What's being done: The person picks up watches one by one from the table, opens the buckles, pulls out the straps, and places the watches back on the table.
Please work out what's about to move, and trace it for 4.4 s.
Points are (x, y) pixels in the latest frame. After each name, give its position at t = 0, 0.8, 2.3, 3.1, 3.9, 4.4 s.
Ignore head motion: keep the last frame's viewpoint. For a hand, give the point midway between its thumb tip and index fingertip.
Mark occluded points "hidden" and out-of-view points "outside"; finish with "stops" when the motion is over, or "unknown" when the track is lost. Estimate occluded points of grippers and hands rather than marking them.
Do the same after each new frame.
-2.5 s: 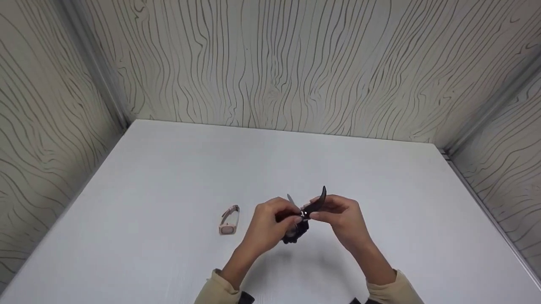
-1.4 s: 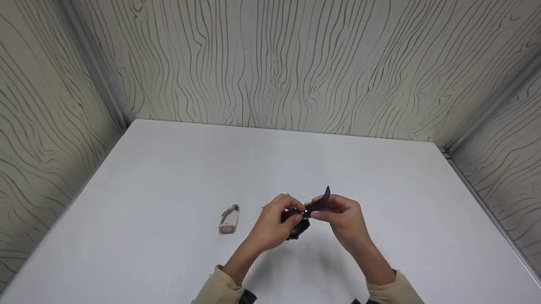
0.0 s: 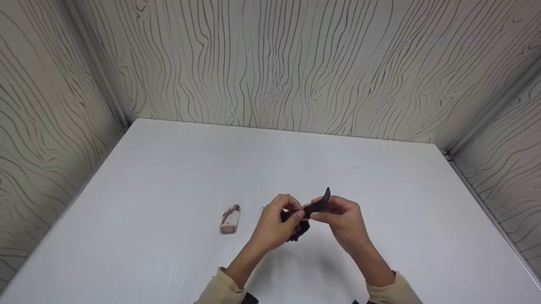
left hand: (309, 219) (306, 222) (301, 217) (298, 221) stops
right hand: (318, 217) (319, 215) (309, 225) stops

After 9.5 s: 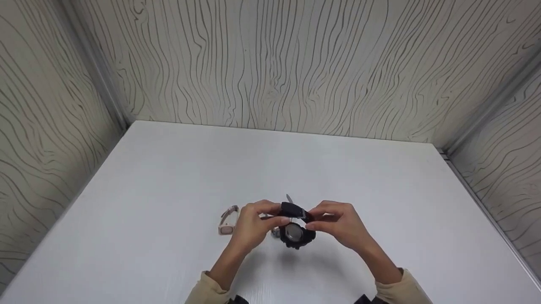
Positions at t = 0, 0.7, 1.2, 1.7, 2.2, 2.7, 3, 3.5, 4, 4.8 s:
black sports watch: (294, 233) (293, 233) (292, 233) (292, 234) (291, 232) (293, 235) (298, 237) (307, 236) (318, 233) (325, 232)
left hand: (296, 222) (291, 220) (289, 220) (288, 221) (281, 217) (284, 218) (288, 217) (296, 216) (300, 213) (302, 208)
right hand: (312, 228) (314, 229) (317, 230) (318, 229) (325, 227) (324, 223) (324, 221) (329, 218) (338, 215) (344, 217)

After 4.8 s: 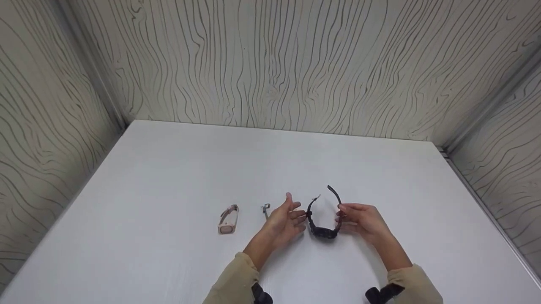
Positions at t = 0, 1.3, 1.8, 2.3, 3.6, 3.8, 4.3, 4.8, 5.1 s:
left hand: (302, 207) (300, 209) (293, 206) (270, 201) (212, 215) (212, 216) (215, 219) (218, 220) (221, 222)
right hand: (343, 216) (347, 213) (348, 207) (336, 205) (291, 215) (280, 218) (260, 227) (252, 230) (247, 229)

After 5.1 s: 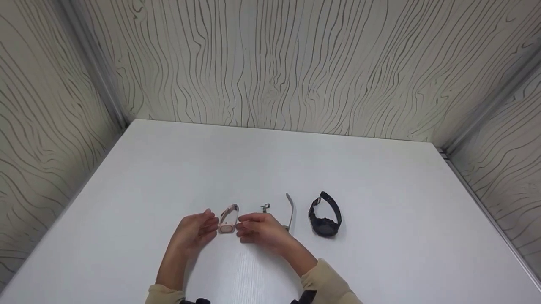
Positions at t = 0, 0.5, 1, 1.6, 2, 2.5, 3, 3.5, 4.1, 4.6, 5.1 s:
pink watch: (227, 222) (228, 222) (232, 221) (245, 216) (258, 214) (270, 214) (276, 213) (281, 213) (283, 214) stops
left hand: (221, 221) (224, 224) (231, 227) (244, 223) (256, 222) (270, 219) (278, 219) (283, 218) (288, 220) stops
right hand: (247, 229) (246, 230) (251, 228) (262, 220) (275, 219) (284, 219) (289, 219) (294, 217) stops

